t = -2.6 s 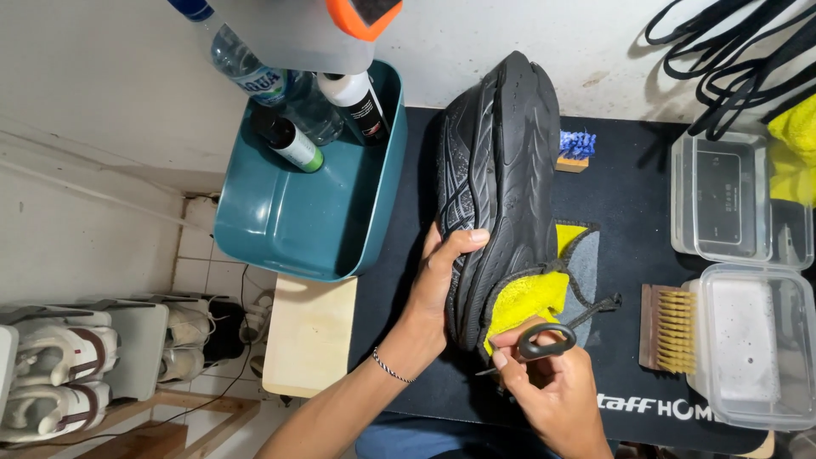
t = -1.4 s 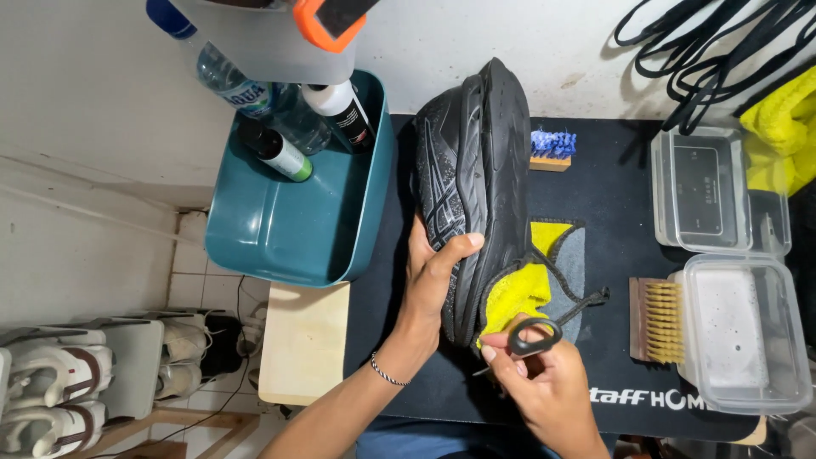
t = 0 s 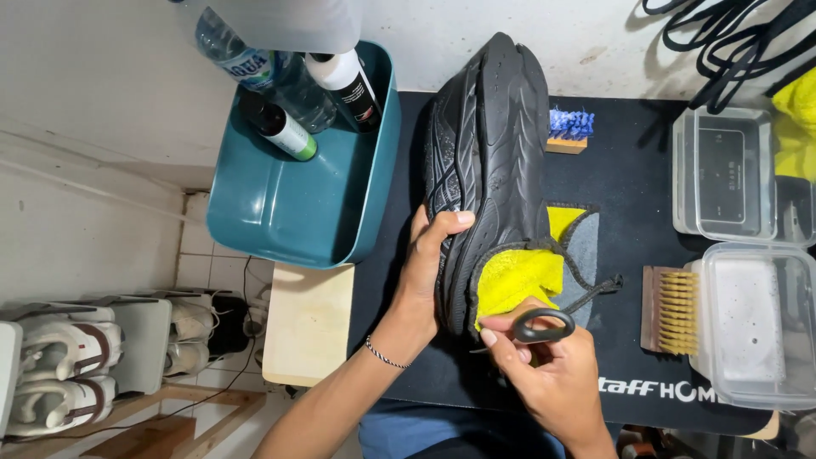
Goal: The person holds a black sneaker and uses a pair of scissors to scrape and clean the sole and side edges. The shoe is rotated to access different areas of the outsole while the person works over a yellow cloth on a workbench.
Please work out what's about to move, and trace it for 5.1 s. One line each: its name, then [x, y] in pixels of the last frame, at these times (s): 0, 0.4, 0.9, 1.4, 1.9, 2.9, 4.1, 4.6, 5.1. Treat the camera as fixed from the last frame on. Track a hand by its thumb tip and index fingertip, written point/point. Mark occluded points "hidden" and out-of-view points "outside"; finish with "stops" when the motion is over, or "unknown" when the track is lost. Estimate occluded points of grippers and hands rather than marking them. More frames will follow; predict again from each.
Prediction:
black-handled scissors: [529, 339] [526, 344] [515, 346] [531, 333] [528, 351] [535, 365] [523, 346] stops
left hand: [465, 221]/[462, 203] [471, 224]/[463, 197] [482, 228]/[457, 175] [471, 228]/[461, 194] [463, 223]/[459, 198] [465, 224]/[457, 194] [466, 221]/[458, 186] stops
right hand: [485, 332]/[479, 324] [488, 334]/[483, 329] [493, 341]/[500, 348] [503, 328]/[500, 324] [487, 343]/[483, 337] [518, 367]/[513, 362] [494, 344]/[502, 352] [496, 342]/[513, 360] [491, 344]/[500, 351]

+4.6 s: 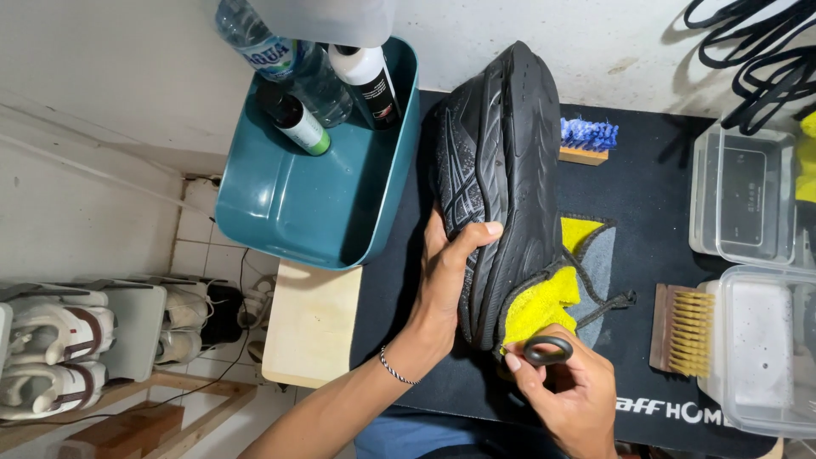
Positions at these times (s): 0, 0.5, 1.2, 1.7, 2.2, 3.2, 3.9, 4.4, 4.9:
black-handled scissors: [541, 360] [535, 359] [541, 362] [530, 364] [539, 357] [546, 364] [538, 360] [539, 358] [521, 362]
left hand: [490, 230]/[480, 190] [492, 231]/[476, 190] [491, 230]/[478, 191] [499, 233]/[477, 187] [502, 243]/[470, 188] [478, 230]/[475, 210] [482, 232]/[477, 202] [491, 233]/[481, 200] [501, 233]/[459, 194]
right hand: [508, 352]/[524, 371] [503, 354]/[512, 362] [508, 357]/[511, 355] [509, 357]/[542, 392] [515, 354]/[524, 354] [515, 364]/[517, 358] [508, 361]/[510, 363] [507, 359]/[520, 371] [520, 370]/[534, 382]

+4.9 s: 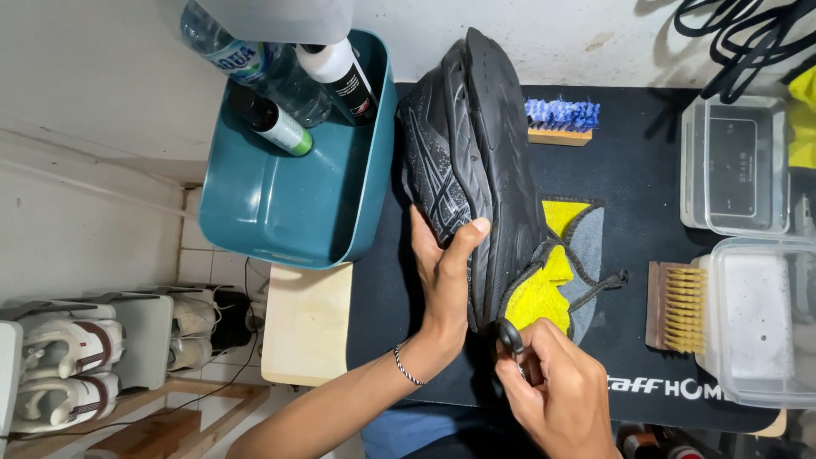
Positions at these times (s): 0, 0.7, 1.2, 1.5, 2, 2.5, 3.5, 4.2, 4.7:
black sneaker: [471, 176] [477, 185] [484, 189] [492, 191] [505, 190] [499, 178] [502, 186] [522, 187] [520, 182]
black-handled scissors: [513, 348] [534, 340] [558, 317] [563, 341] [567, 330] [585, 325] [568, 336] [586, 326] [583, 319]
yellow and grey cloth: [558, 270] [557, 267] [562, 266] [568, 269] [567, 277] [577, 274] [585, 272] [593, 271] [593, 267]
left hand: [478, 221]/[440, 185] [469, 222]/[451, 183] [454, 220]/[456, 215] [457, 222]/[496, 217] [461, 232]/[495, 216] [472, 257]/[481, 203] [477, 245]/[490, 218] [486, 270]/[494, 204] [485, 269]/[489, 200]
right hand: [512, 356]/[525, 367] [510, 341]/[510, 338] [539, 309]/[549, 313] [536, 335]/[541, 341] [548, 332]/[549, 336] [562, 314]/[568, 324] [540, 331]/[537, 328] [555, 317]/[555, 316] [551, 309]/[554, 304]

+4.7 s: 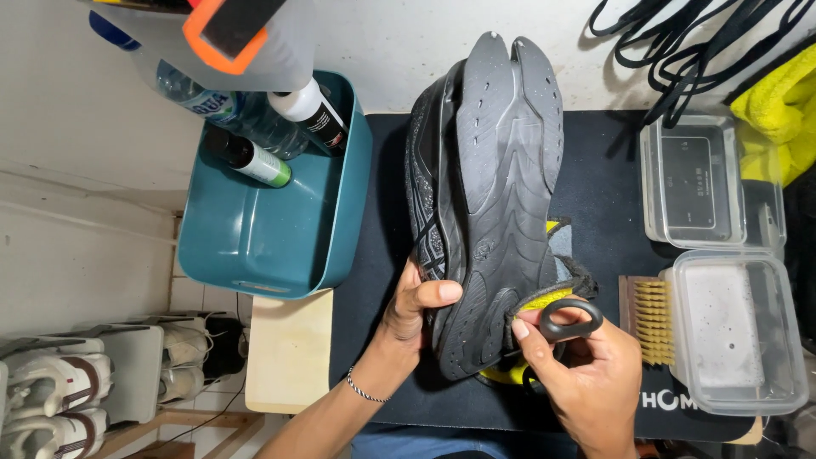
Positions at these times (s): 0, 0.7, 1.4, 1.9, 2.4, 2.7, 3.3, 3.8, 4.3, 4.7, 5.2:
black sneaker: [487, 204] [515, 216] [521, 226] [497, 218] [492, 210] [490, 207] [497, 214] [495, 213] [488, 212] [488, 208] [495, 210]
black-handled scissors: [552, 334] [539, 327] [542, 335] [566, 355] [540, 346] [537, 341] [525, 336] [555, 345] [553, 351] [536, 338] [539, 336]
yellow and grey cloth: [558, 283] [555, 283] [542, 303] [553, 299] [548, 294] [547, 289] [548, 287] [552, 289] [548, 291] [546, 286] [547, 277]
left hand: [457, 288]/[461, 221] [494, 298]/[470, 191] [504, 297]/[475, 200] [444, 275]/[463, 224] [457, 277]/[461, 218] [457, 273]/[459, 215] [483, 281]/[455, 185] [453, 269]/[466, 220] [444, 261]/[458, 217] [456, 268]/[462, 219] [473, 280]/[461, 198]
right hand: [521, 325]/[524, 320] [518, 326]/[545, 346] [519, 331]/[544, 335] [530, 356]/[541, 359] [507, 342]/[508, 337] [504, 339]/[504, 332] [499, 330]/[523, 354] [527, 336]/[532, 340] [518, 341]/[519, 343] [510, 331]/[519, 325] [509, 327]/[522, 322]

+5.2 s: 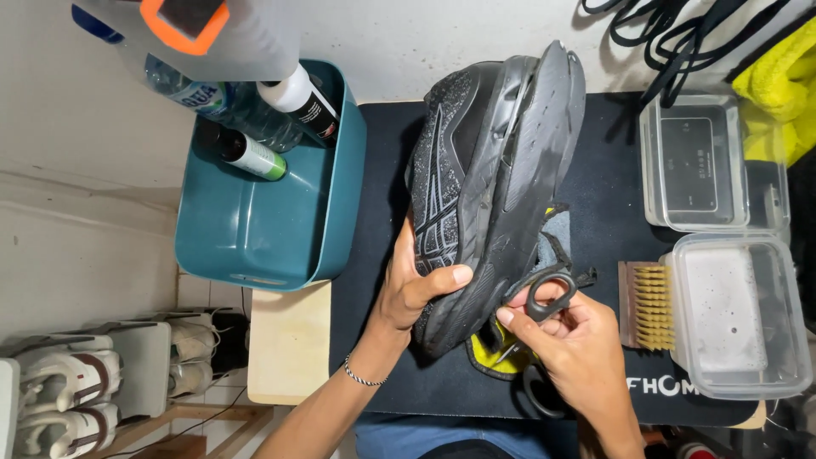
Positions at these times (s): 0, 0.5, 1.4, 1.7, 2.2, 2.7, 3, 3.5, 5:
black sneaker: [487, 198] [487, 198] [490, 202] [480, 200] [479, 211] [488, 207] [497, 204] [501, 208] [490, 209]
black-handled scissors: [535, 324] [531, 318] [539, 322] [535, 326] [542, 340] [540, 344] [541, 338] [536, 332] [543, 330]
yellow and grey cloth: [543, 265] [541, 260] [539, 274] [538, 275] [548, 283] [547, 281] stops
left hand: [466, 268]/[453, 187] [474, 268]/[446, 180] [490, 277]/[445, 179] [485, 264]/[442, 174] [448, 258]/[456, 212] [457, 273]/[453, 209] [476, 278]/[460, 189] [483, 277]/[459, 185] [478, 267]/[458, 189]
right hand: [506, 315]/[519, 311] [503, 309]/[515, 305] [513, 311]/[529, 325] [510, 320]/[516, 326] [519, 338]/[517, 338] [512, 335]/[512, 342] [513, 332]/[511, 335] [509, 323]/[524, 330] [515, 320]/[517, 327]

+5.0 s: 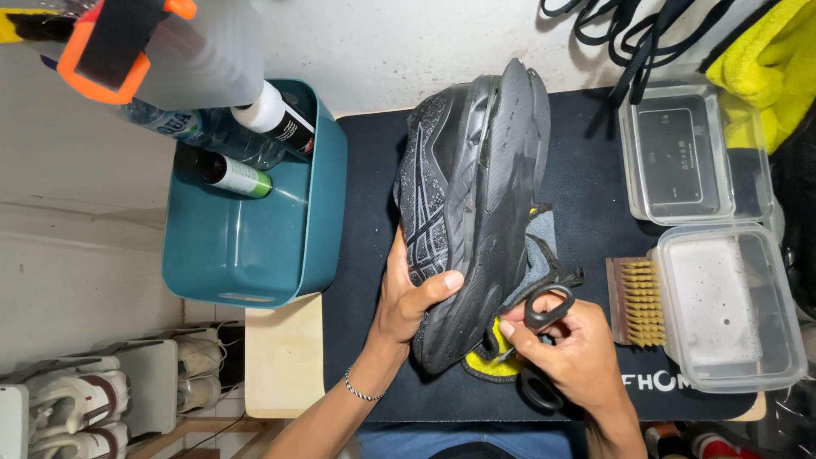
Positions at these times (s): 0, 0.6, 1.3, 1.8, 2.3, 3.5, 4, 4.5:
left hand: [458, 274]/[437, 196] [464, 279]/[437, 191] [463, 287]/[427, 195] [475, 289]/[424, 201] [477, 292]/[433, 199] [455, 278]/[437, 200] [457, 278]/[428, 189] [463, 286]/[429, 192]
right hand: [505, 323]/[507, 330] [502, 328]/[511, 332] [507, 326]/[511, 327] [506, 326]/[510, 330] [505, 328]/[514, 337] [499, 332]/[506, 341] [504, 336]/[522, 346] [502, 334]/[513, 339]

